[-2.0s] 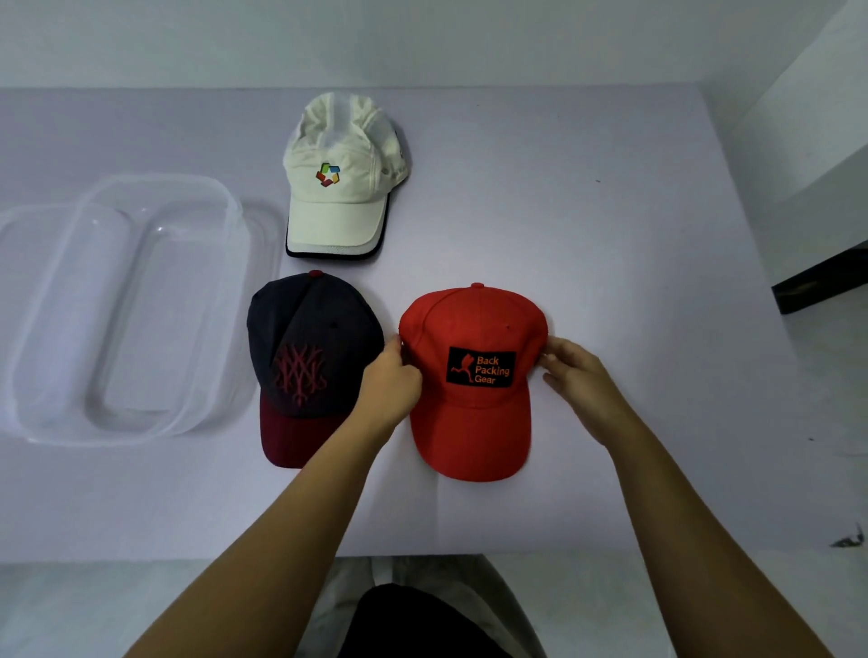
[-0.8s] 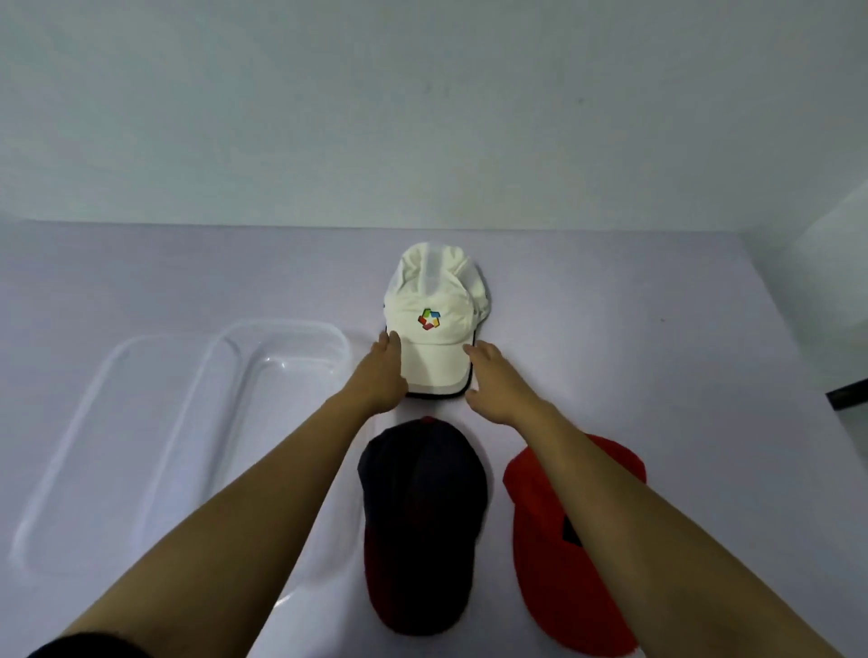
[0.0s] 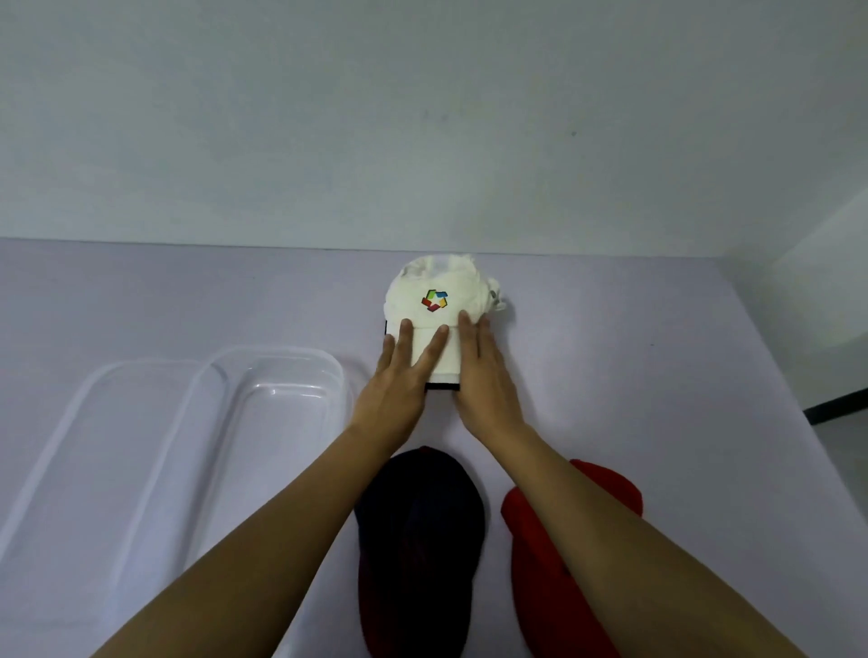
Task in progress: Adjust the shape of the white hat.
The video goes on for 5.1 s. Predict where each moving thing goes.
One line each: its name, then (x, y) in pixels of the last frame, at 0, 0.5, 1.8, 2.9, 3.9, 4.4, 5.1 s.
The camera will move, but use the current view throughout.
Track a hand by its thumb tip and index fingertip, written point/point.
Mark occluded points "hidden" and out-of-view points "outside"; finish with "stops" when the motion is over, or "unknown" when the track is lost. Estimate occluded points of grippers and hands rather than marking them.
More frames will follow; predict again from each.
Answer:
white cap with colorful star logo and dark under-brim: (435, 315) (445, 333) (450, 381) (455, 454) (452, 508) (458, 458) (480, 420)
left hand: (414, 375)/(432, 321) (425, 406)/(452, 344) (432, 473)/(427, 380) (418, 386)/(442, 401) (452, 401)/(453, 436) (451, 354)/(453, 399) (452, 452)/(469, 421)
right hand: (450, 370)/(468, 309) (474, 390)/(492, 312) (481, 455)/(499, 371) (485, 522)/(488, 465) (495, 434)/(492, 412) (528, 505)/(471, 432) (529, 450)/(477, 402)

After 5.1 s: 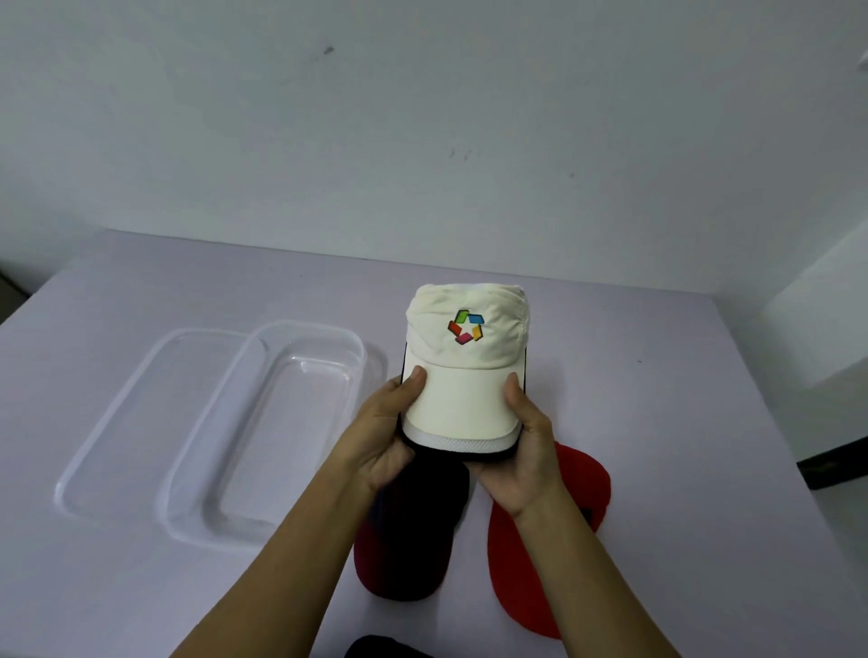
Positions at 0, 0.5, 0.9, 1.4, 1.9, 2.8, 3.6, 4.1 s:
white cap with colorful star logo and dark under-brim: (465, 366) (458, 386) (446, 398) (448, 404) (446, 406) (433, 423) (431, 418) (483, 331)
left hand: (438, 369)/(457, 365) (390, 320)/(386, 292) (421, 328)/(423, 340) (441, 324)/(434, 335) (477, 358)/(444, 340) (482, 349)/(441, 366) (466, 273)/(446, 298) (449, 355)/(460, 352)
right hand: (493, 373)/(465, 355) (491, 400)/(459, 380) (482, 413)/(449, 393) (484, 411)/(450, 397) (469, 407)/(445, 394) (447, 426)/(440, 406) (454, 414)/(439, 400) (513, 341)/(489, 336)

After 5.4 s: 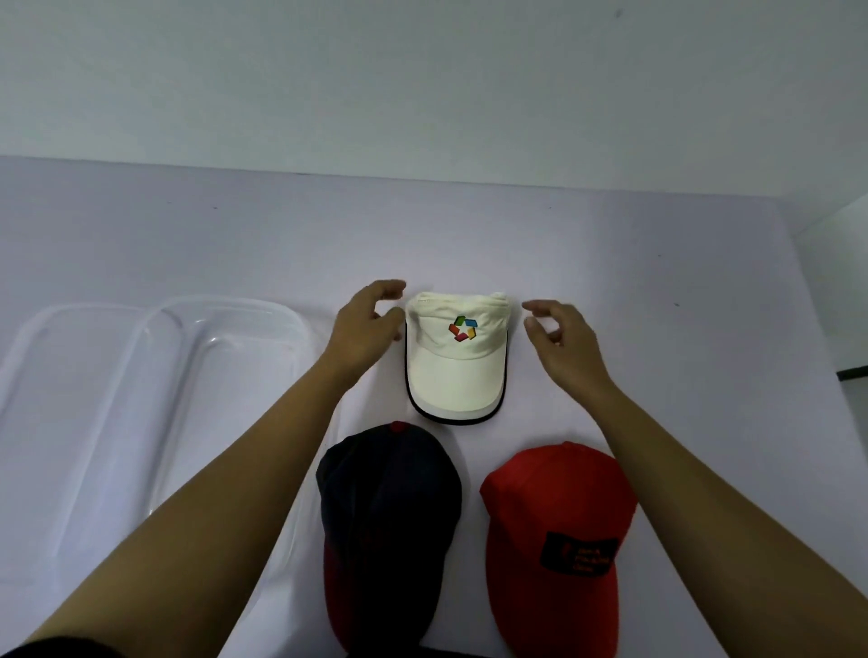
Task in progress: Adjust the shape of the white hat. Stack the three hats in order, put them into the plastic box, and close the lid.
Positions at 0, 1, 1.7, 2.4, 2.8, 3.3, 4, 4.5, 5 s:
navy cap with maroon brim: (388, 532) (388, 532) (388, 532) (394, 504) (398, 505) (395, 501) (386, 486) (391, 506) (391, 530)
left hand: (407, 308)/(406, 283) (453, 300)/(448, 316) (436, 282)/(426, 265) (386, 575)/(312, 491) (382, 600)/(339, 511) (363, 596)/(330, 512) (364, 588)/(334, 517) (340, 607)/(330, 512) (309, 606)/(327, 517)
right hand: (520, 318)/(521, 300) (481, 295)/(478, 307) (513, 270)/(513, 257) (395, 534)/(447, 485) (380, 554)/(422, 509) (391, 561)/(401, 516) (375, 583)/(423, 495) (404, 529)/(409, 499) (426, 534)/(407, 500)

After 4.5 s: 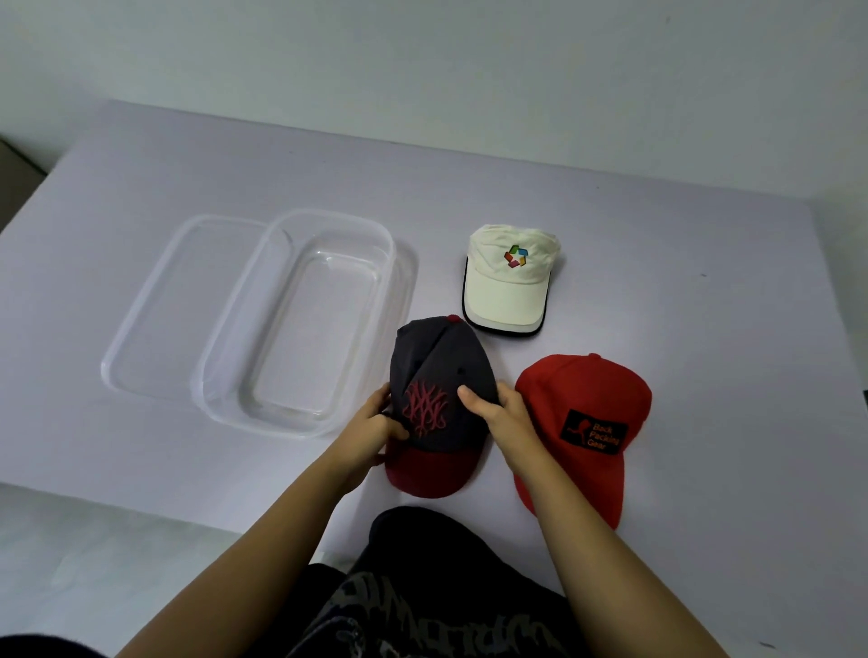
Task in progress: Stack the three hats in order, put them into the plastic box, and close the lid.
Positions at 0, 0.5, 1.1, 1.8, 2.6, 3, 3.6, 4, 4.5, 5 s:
navy cap with maroon brim: (439, 403) (443, 402) (457, 407) (290, 343) (293, 345) (291, 345) (307, 353) stops
red cap with black patch: (585, 434) (585, 434) (585, 434) (585, 434) (585, 434) (585, 434) (585, 434) (585, 434) (581, 440) (439, 359)
left hand: (403, 438)/(399, 379) (399, 389)/(407, 357) (422, 388)/(452, 369) (246, 298)/(251, 311) (257, 294)/(266, 293) (248, 294)/(258, 291) (434, 336)/(439, 302) (556, 399)/(525, 358) (571, 416)/(576, 382) (414, 335)/(440, 309)
right hand: (458, 389)/(462, 376) (482, 372)/(467, 355) (506, 360)/(482, 341) (313, 297)/(322, 304) (281, 320)/(342, 285) (305, 309)/(342, 284) (471, 352)/(492, 323) (628, 389)/(683, 373) (600, 424)/(631, 383) (444, 358)/(513, 293)

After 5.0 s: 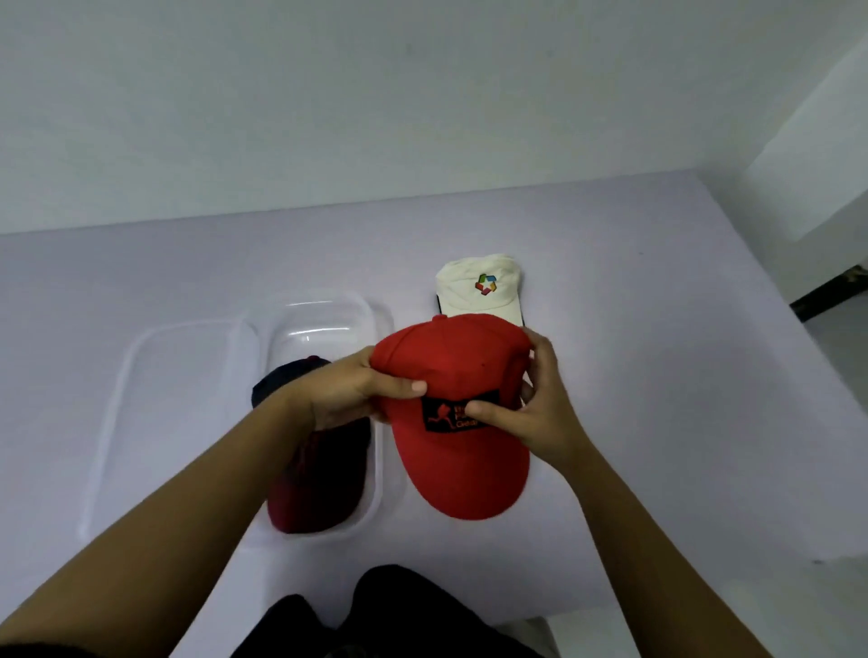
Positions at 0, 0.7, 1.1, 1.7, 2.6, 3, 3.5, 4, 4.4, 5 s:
white cap with colorful star logo and dark under-brim: (480, 292) (480, 292) (480, 292) (480, 292) (480, 292) (480, 292) (480, 292) (480, 292) (482, 311) (489, 308)
navy cap with maroon brim: (319, 468) (301, 442) (287, 445) (283, 453) (295, 448) (310, 452) (322, 458) stops
red cap with black patch: (456, 411) (188, 262) (219, 263) (288, 360) (279, 356) (294, 357) (277, 352) stops
left hand: (434, 399)/(444, 364) (132, 257)/(173, 220) (185, 268)/(201, 240) (251, 397)/(272, 391) (234, 413)/(257, 349) (252, 406)/(265, 359) (239, 398)/(261, 344) (380, 313)/(377, 273) (466, 283)/(444, 262) (467, 272)/(466, 267)
right hand: (467, 410)/(504, 329) (288, 411)/(336, 342) (269, 444)/(291, 370) (270, 453)/(283, 371) (282, 421)/(330, 390) (308, 400)/(336, 374) (311, 404)/(332, 356) (426, 351)/(450, 325) (494, 308)/(525, 270) (494, 279)/(516, 253)

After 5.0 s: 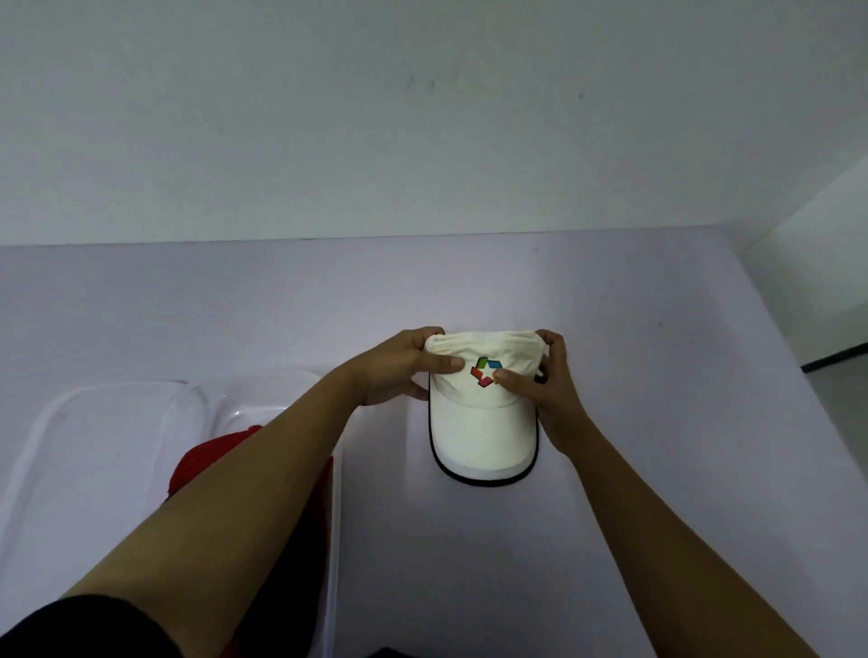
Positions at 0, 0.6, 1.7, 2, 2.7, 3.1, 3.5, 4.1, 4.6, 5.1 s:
white cap with colorful star logo and dark under-brim: (484, 402) (314, 483) (162, 348) (196, 379) (212, 420) (239, 421) (230, 415) (245, 407) (247, 410) (230, 407)
navy cap with maroon brim: (289, 583) (289, 583) (242, 571) (212, 594) (201, 605) (195, 609) (202, 596) stops
red cap with black patch: (213, 454) (213, 454) (202, 460) (165, 488) (157, 504) (155, 501) (174, 478) (174, 478) (174, 478) (187, 463)
left hand: (462, 364)/(461, 356) (278, 454)/(333, 410) (130, 344)/(124, 315) (187, 374)/(159, 363) (176, 439)/(190, 419) (203, 446)/(211, 426) (199, 442)/(206, 427) (209, 399)/(205, 402) (208, 397)/(212, 395) (202, 444)/(200, 422)
right hand: (493, 382)/(521, 341) (316, 466)/(393, 358) (194, 540)/(264, 434) (169, 592)/(222, 451) (163, 600)/(216, 459) (160, 605)/(205, 464) (272, 424)/(277, 381) (281, 406)/(301, 399) (279, 407)/(284, 385) (227, 450)/(260, 415)

